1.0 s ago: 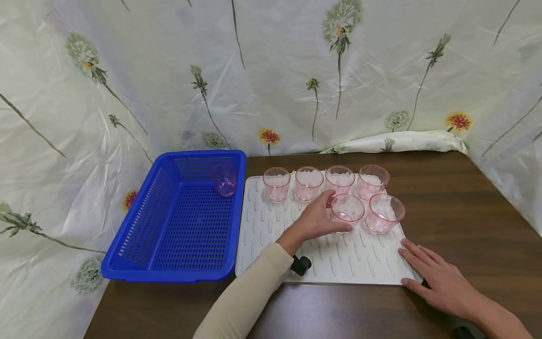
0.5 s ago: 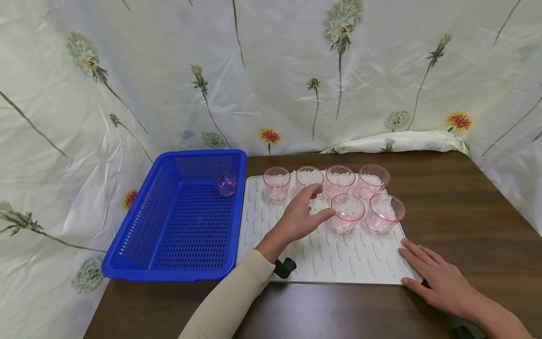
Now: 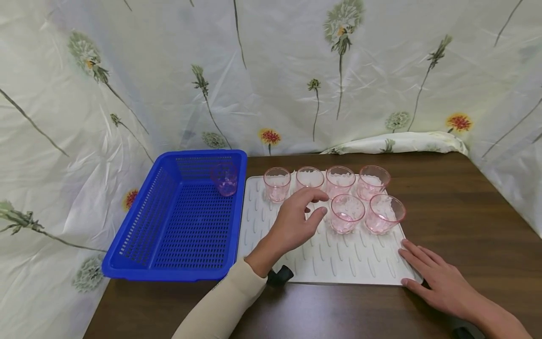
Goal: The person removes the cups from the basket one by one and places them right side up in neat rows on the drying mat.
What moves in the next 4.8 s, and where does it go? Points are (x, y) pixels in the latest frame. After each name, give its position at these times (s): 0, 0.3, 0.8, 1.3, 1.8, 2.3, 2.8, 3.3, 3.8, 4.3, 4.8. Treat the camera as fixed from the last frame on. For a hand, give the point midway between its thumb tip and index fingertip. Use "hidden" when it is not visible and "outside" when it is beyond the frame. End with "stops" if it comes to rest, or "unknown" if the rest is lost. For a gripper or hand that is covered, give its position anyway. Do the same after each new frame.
clear pink cup: (225, 179) (225, 179) (225, 179) (225, 179) (225, 179) (226, 179) (226, 178) (226, 178) (226, 178) (225, 178) (222, 149)
left hand: (336, 202) (331, 207) (264, 184) (221, 171) (226, 176) (233, 176) (236, 175) (236, 176) (237, 176) (237, 175) (231, 143)

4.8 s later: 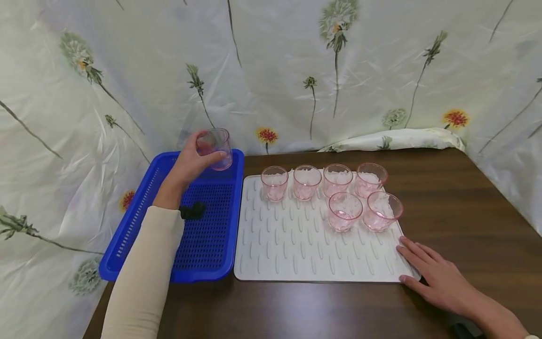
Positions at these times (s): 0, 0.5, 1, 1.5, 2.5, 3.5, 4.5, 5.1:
clear pink cup: (216, 149) (249, 133) (291, 165) (298, 186) (308, 211) (308, 212) (312, 211) (312, 213)
left hand: (228, 143) (257, 132) (300, 162) (307, 184) (317, 207) (317, 208) (311, 206) (311, 210)
right hand: (403, 260) (402, 259) (402, 259) (401, 258) (402, 258) (402, 259) (403, 259) (423, 236)

